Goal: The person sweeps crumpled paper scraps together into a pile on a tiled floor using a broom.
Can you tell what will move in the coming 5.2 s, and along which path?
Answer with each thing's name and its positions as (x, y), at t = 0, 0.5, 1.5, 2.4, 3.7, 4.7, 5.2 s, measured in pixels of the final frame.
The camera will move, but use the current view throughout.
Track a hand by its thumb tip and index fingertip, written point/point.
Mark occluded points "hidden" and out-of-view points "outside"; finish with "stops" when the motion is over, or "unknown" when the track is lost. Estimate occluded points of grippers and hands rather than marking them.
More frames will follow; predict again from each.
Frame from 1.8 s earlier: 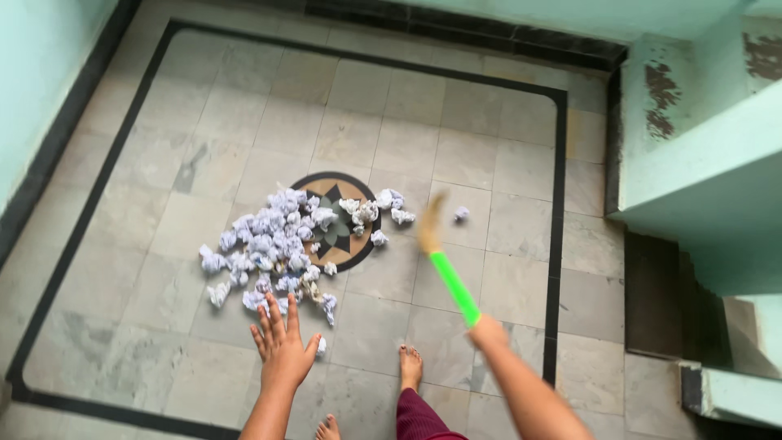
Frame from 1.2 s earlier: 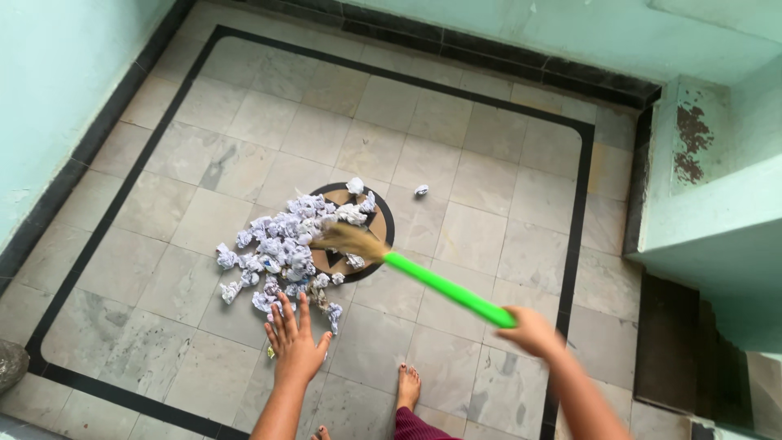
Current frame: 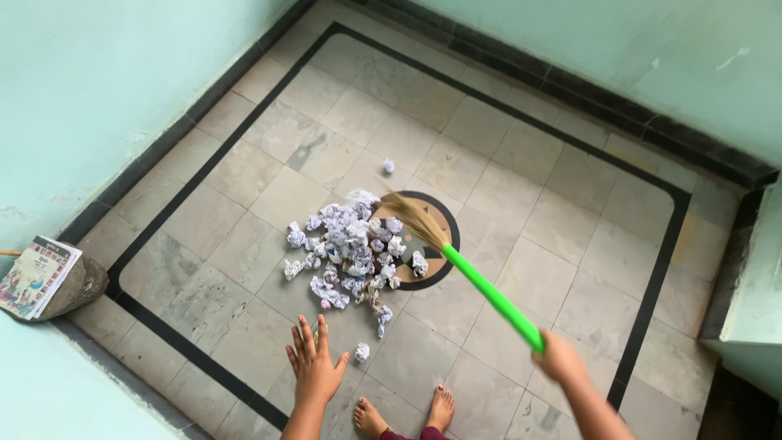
grass broom with green handle: (468, 269) (424, 289) (419, 184) (395, 410) (452, 376) (470, 286) (427, 375)
left hand: (346, 357)/(319, 318) (322, 340)/(293, 300) (340, 292)/(298, 271) outside outside (465, 434)/outside outside
right hand: (528, 351)/(534, 327) (449, 349)/(459, 348) (443, 210)/(453, 210) (484, 379)/(486, 368) (504, 351)/(490, 343) (532, 277)/(516, 267) (519, 343)/(487, 329)

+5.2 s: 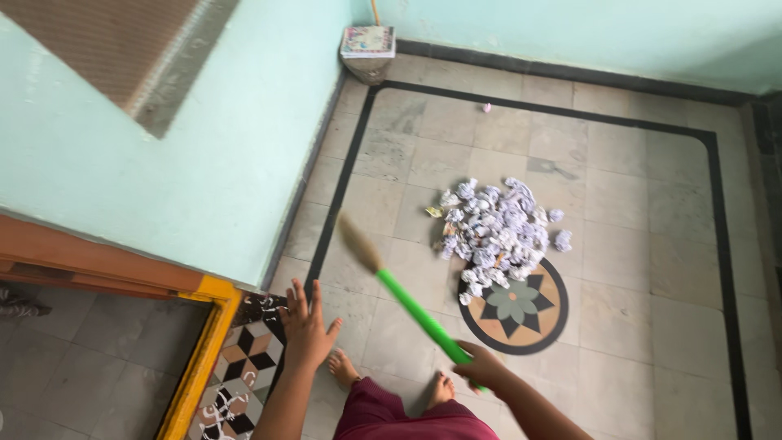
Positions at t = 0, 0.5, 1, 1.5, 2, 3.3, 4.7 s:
grass broom with green handle: (401, 295) (381, 251) (309, 215) (404, 185) (339, 162) (420, 100) (435, 13)
left hand: (340, 320)/(314, 281) (268, 280)/(255, 241) (259, 238)/(246, 200) (270, 195)/(257, 160) (308, 152)/(298, 118) (317, 50)/(321, 20) outside
right hand: (456, 371)/(456, 341) (399, 291)/(405, 299) (334, 275)/(341, 272) (387, 222)/(393, 230) (373, 198)/(377, 195) (391, 136)/(395, 147) (446, 51)/(453, 46)

